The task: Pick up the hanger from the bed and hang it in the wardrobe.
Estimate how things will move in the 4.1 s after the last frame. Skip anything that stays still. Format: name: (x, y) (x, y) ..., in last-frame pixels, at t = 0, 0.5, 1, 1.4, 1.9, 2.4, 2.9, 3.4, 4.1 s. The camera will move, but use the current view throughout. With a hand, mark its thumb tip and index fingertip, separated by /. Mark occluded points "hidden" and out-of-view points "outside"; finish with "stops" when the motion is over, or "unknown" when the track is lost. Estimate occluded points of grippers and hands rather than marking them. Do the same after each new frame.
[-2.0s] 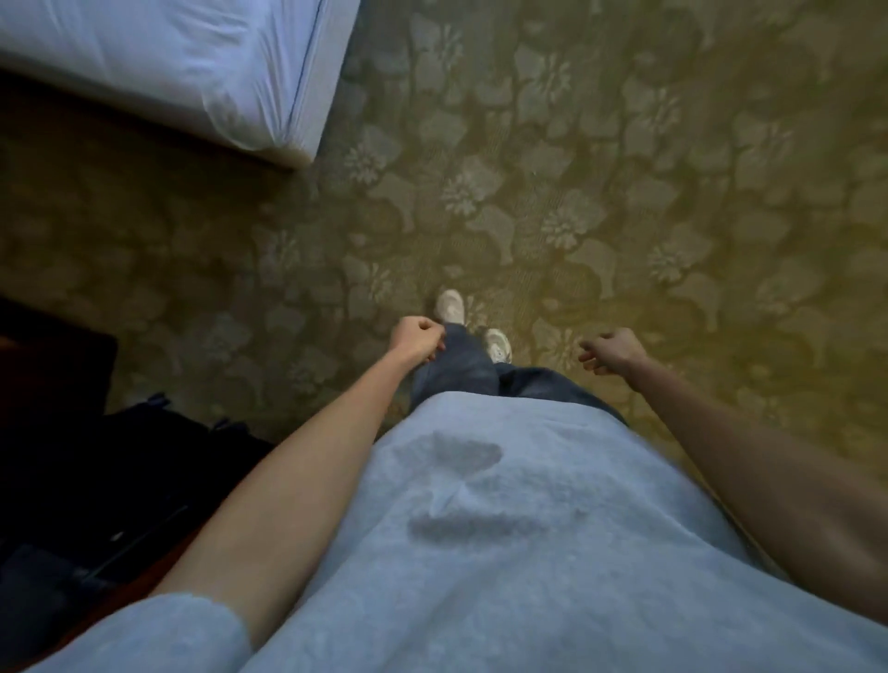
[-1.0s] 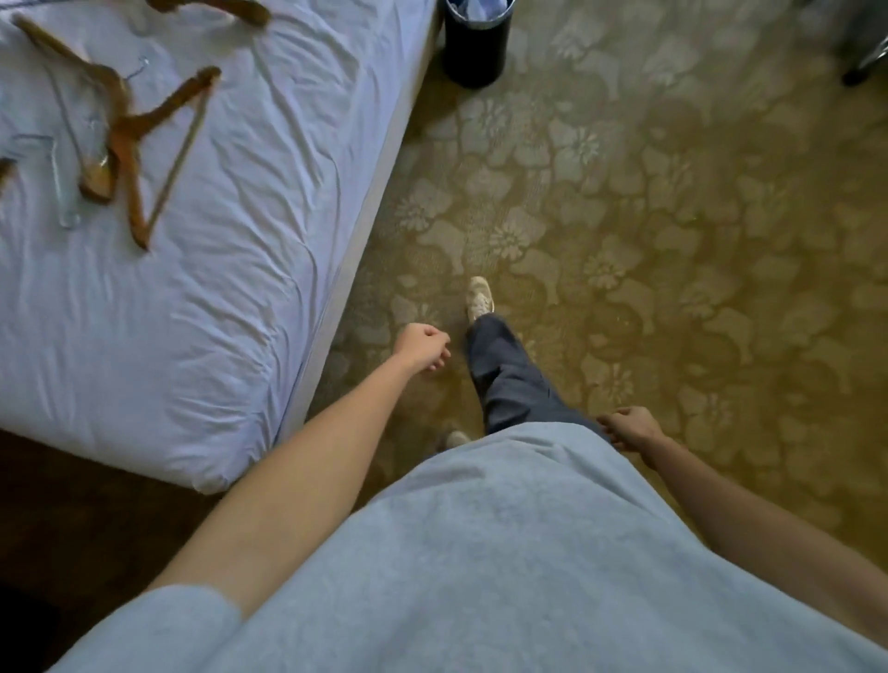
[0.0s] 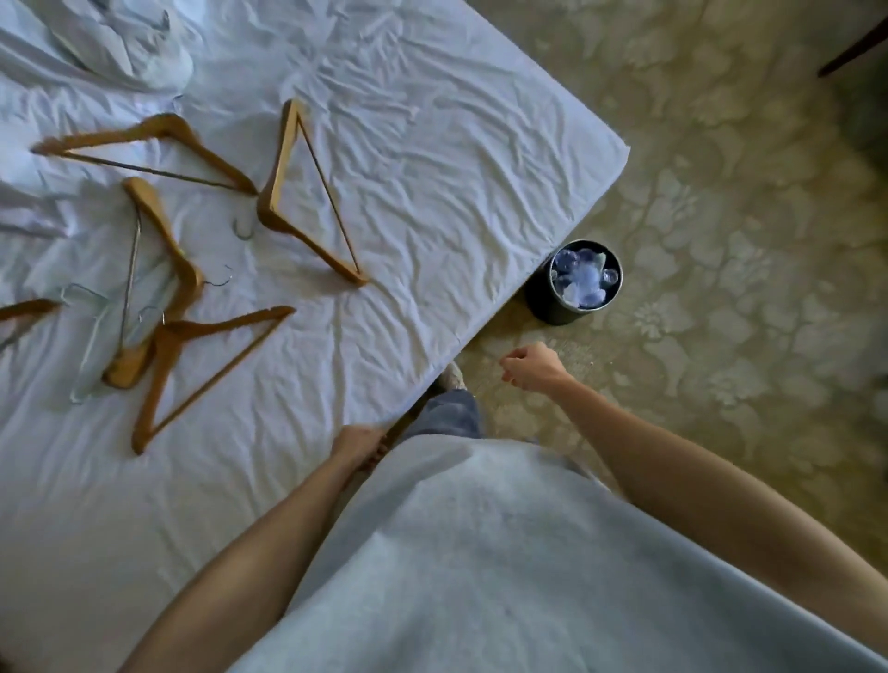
slim wooden hanger: (178, 340) (178, 340) (178, 340) (177, 348) (197, 351) (238, 371) (330, 535) outside outside
broad-shouldered wooden hanger: (277, 208) (277, 208) (277, 208) (266, 213) (266, 212) (271, 268) (299, 465) outside outside
left hand: (384, 437)/(385, 449) (388, 295)/(399, 303) (279, 317)/(296, 315) (229, 311)/(231, 336) (226, 335)/(244, 347) (252, 347)/(283, 353) (354, 500)/(381, 490) outside outside
right hand: (510, 365)/(504, 375) (543, 278)/(545, 289) (354, 246)/(356, 254) (295, 255)/(307, 240) (308, 233)/(317, 232) (316, 283)/(313, 290) (359, 446)/(353, 463) outside outside

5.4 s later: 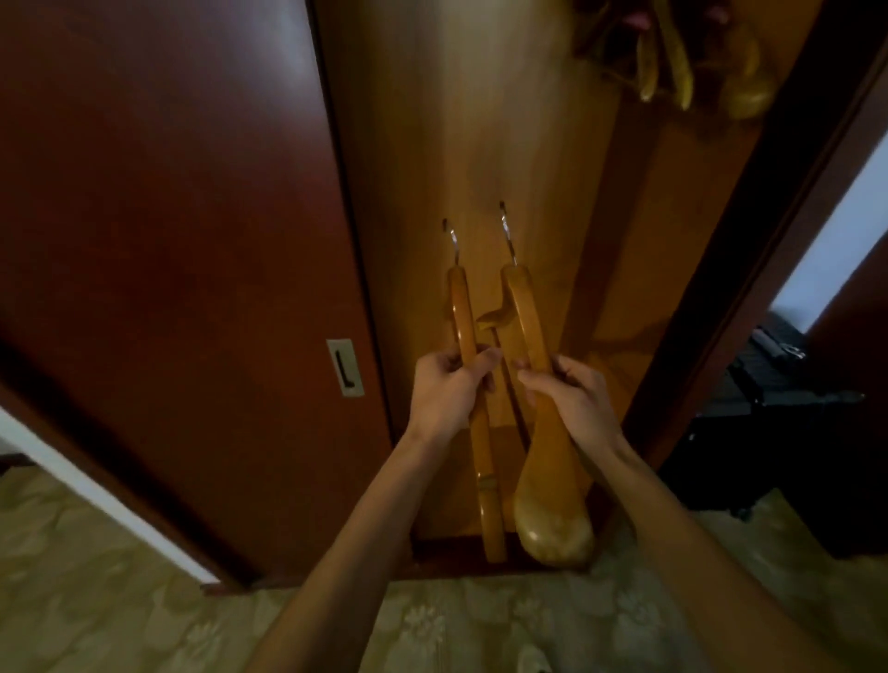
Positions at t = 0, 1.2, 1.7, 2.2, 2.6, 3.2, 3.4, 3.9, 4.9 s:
slim wooden hanger: (465, 330) outside outside (576, 2) (576, 2) hidden hidden hidden hidden
broad-shouldered wooden hanger: (531, 333) outside outside (607, 12) (607, 12) hidden hidden hidden hidden
left hand: (495, 348)/(498, 372) outside outside/(597, 7) (566, 22)/(572, 59) (553, 255)/(552, 259) (518, 468)/(518, 469) (505, 494)/(502, 497) (541, 612)/(536, 611) outside
right hand: (521, 369)/(514, 363) outside (594, 12)/(591, 22) (625, 23)/(602, 35) (573, 222)/(562, 227) (551, 470)/(542, 478) (549, 529)/(539, 534) outside outside

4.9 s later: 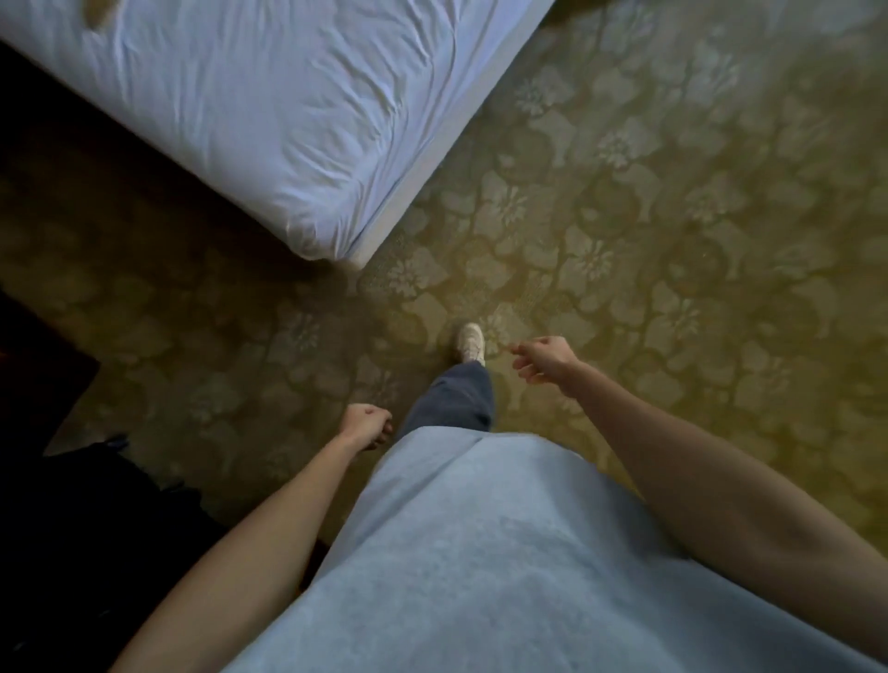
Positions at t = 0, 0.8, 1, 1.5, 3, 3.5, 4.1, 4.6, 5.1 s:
broad wooden hanger with metal-tipped bar: (97, 11) (97, 11) (97, 11) (97, 11) outside outside outside outside outside
left hand: (387, 418)/(391, 429) (551, 34)/(556, 43) (513, 8)/(518, 19) outside outside outside outside outside outside
right hand: (521, 349)/(515, 357) (712, 83)/(701, 91) outside outside outside unknown

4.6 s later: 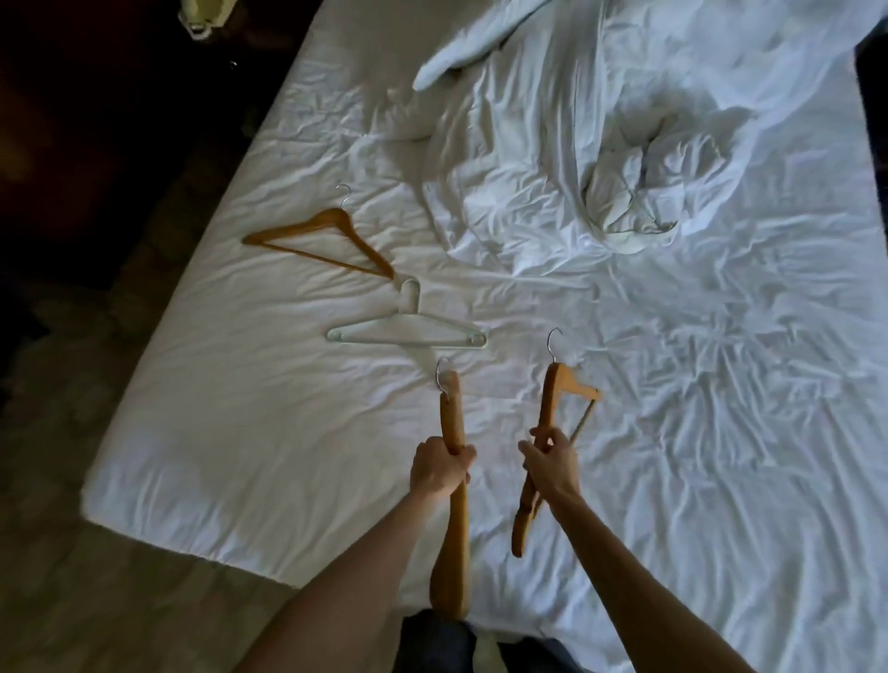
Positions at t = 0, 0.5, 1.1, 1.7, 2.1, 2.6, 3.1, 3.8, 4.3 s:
broad wooden hanger with metal-tipped bar: (452, 427) (401, 541) outside outside outside outside outside hidden hidden
notched wooden hanger: (552, 391) (483, 486) outside outside outside outside outside hidden hidden
left hand: (472, 448)/(468, 468) (425, 544)/(435, 572) outside outside outside outside outside unknown
right hand: (525, 448)/(530, 439) (481, 578)/(481, 579) outside outside outside outside outside unknown

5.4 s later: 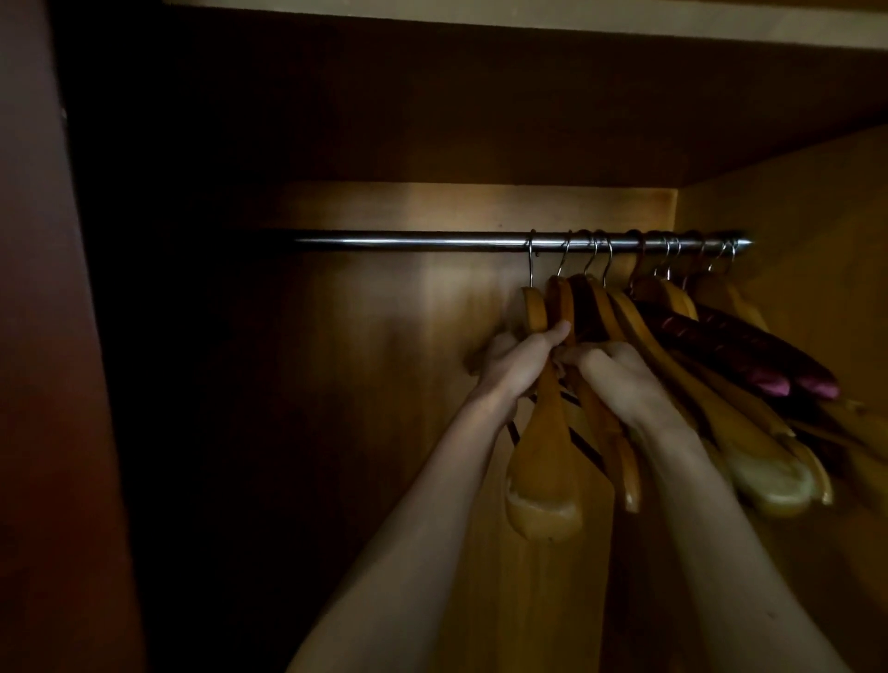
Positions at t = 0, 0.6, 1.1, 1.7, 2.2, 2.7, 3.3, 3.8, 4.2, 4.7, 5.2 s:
broad wooden hanger with metal-tipped bar: (538, 333) (558, 387) hidden hidden hidden hidden hidden hidden hidden hidden hidden
notched wooden hanger: (566, 326) (596, 375) hidden hidden hidden hidden hidden hidden hidden hidden hidden
left hand: (573, 322)/(556, 341) (524, 556)/(534, 580) outside outside unknown
right hand: (558, 343)/(549, 359) (608, 524)/(591, 523) outside unknown

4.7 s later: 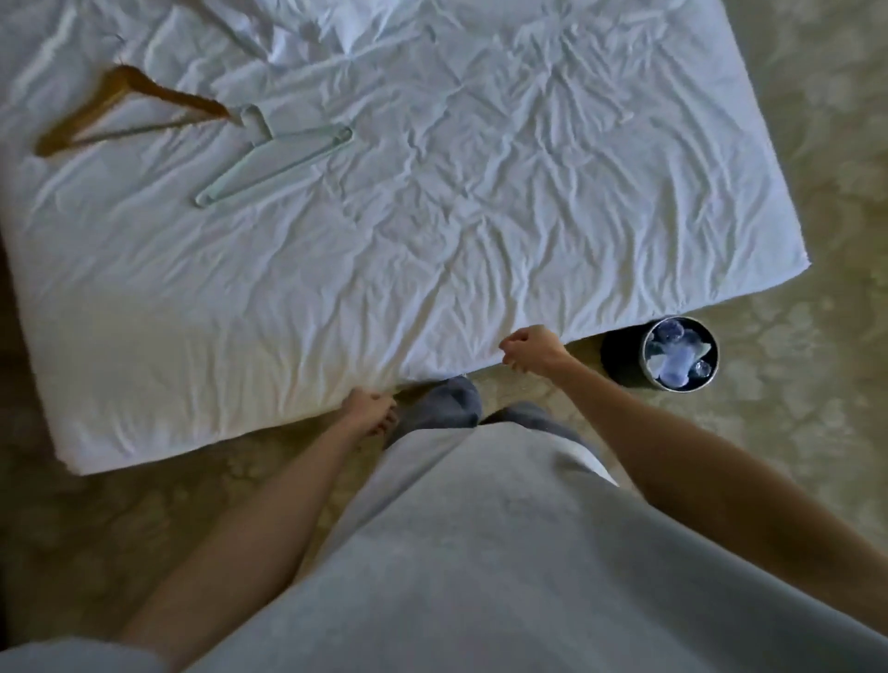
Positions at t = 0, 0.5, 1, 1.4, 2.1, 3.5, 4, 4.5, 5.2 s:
slim wooden hanger: (122, 83) (122, 83) (122, 83) (122, 83) (132, 87) (192, 598) outside outside outside
pale green plastic hanger: (271, 157) (271, 157) (271, 157) (271, 157) (293, 164) (209, 542) outside outside outside
left hand: (390, 404)/(394, 415) (413, 285)/(421, 289) (272, 157)/(280, 157) (210, 99)/(213, 106) (181, 100)/(180, 114) (218, 631)/(245, 612) outside outside outside
right hand: (509, 348)/(506, 356) (485, 255)/(482, 266) (326, 139)/(326, 149) (305, 125)/(302, 130) (318, 146)/(328, 150) (227, 590)/(230, 599) outside outside outside

